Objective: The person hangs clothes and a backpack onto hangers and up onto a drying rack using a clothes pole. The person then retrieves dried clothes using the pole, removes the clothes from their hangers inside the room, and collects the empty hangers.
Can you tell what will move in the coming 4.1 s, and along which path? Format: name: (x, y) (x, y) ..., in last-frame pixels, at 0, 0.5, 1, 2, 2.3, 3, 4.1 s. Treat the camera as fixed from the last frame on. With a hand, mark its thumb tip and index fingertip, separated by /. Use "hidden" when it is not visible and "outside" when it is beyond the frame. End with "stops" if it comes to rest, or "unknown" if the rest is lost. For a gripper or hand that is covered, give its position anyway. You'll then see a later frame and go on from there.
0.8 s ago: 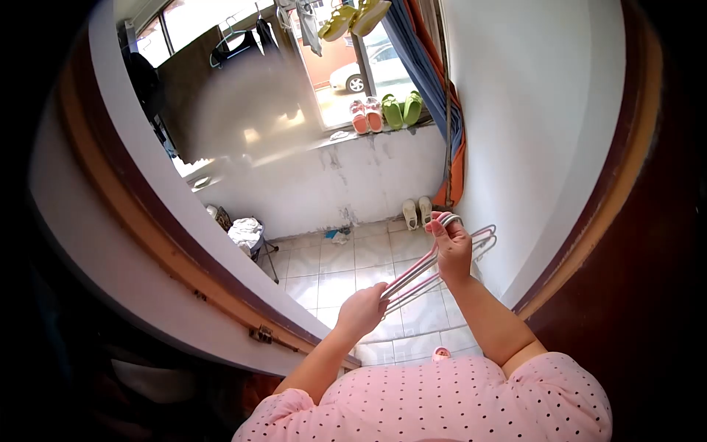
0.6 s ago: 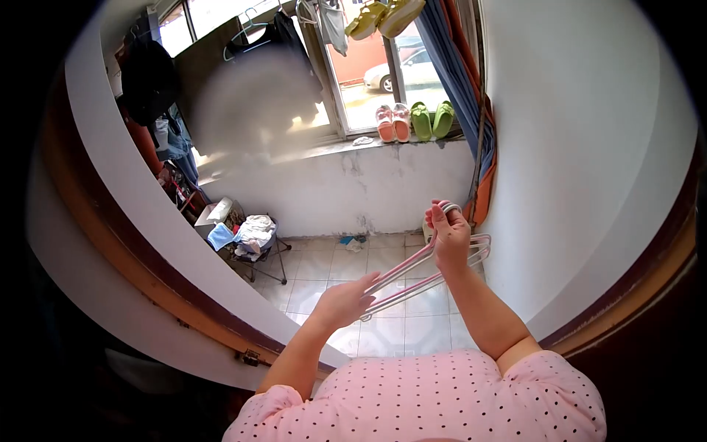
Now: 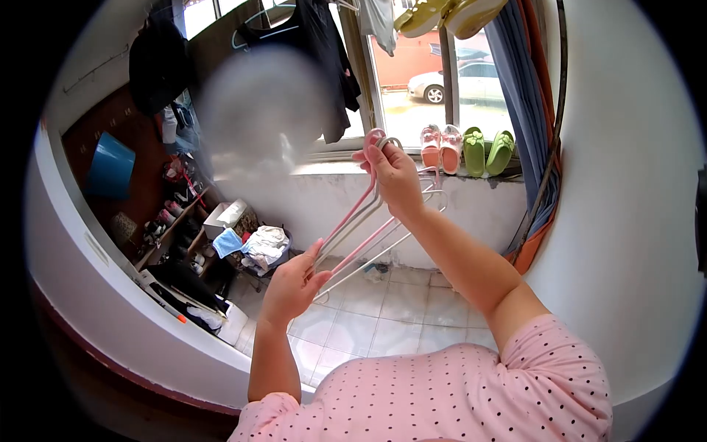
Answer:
pink plastic hanger: (365, 215) (347, 203) (292, 217) (230, 227) (210, 225) (212, 243) (219, 233)
bunch of white hangers: (372, 225) (357, 213) (300, 232) (241, 234) (240, 212) (237, 222) (233, 222)
left hand: (325, 273)/(321, 247) (324, 231)/(323, 226) (292, 246)/(290, 248) (229, 221)/(229, 223) (204, 223)/(206, 226) (212, 245)/(212, 246) (217, 235)/(218, 237)
right hand: (372, 145)/(361, 150) (340, 165)/(337, 164) (301, 208)/(298, 205) (230, 224)/(228, 224) (224, 204)/(226, 205) (221, 220)/(219, 218) (258, 228)/(259, 226)

